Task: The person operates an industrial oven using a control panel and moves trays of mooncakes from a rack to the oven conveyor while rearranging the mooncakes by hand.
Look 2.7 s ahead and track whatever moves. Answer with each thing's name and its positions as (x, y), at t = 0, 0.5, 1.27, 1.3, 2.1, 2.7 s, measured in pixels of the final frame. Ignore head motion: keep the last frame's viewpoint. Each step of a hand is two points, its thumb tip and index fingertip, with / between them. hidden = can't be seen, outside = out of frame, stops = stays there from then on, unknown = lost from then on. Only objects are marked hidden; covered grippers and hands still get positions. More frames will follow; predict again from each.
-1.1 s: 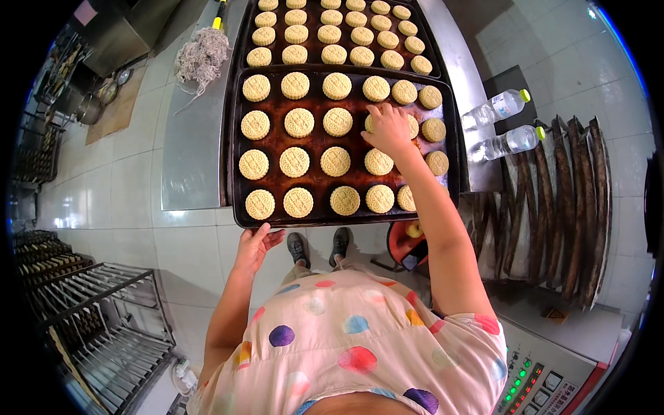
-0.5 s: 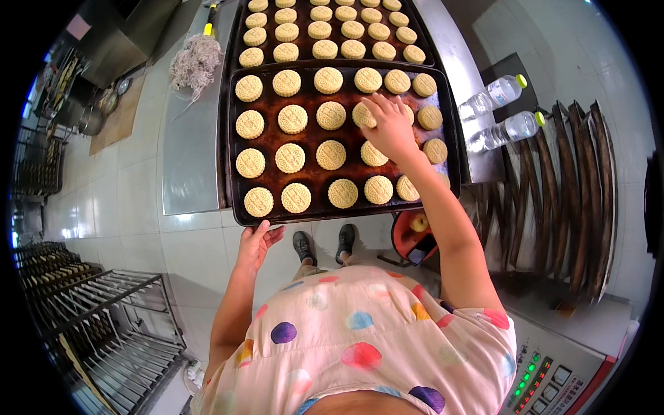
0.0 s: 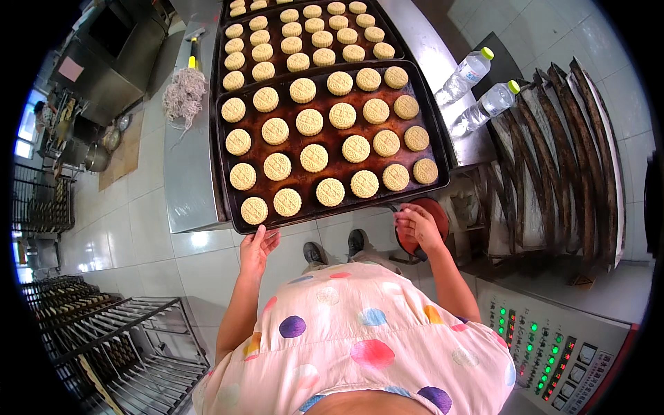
left hand: (262, 227)/(269, 228) (253, 221)/(263, 224) (248, 219)/(260, 223) (248, 218)/(260, 223) (255, 216)/(264, 218) (256, 216)/(264, 218)
right hand: (410, 207)/(405, 208) (418, 185)/(415, 192) (418, 180)/(415, 186) stops

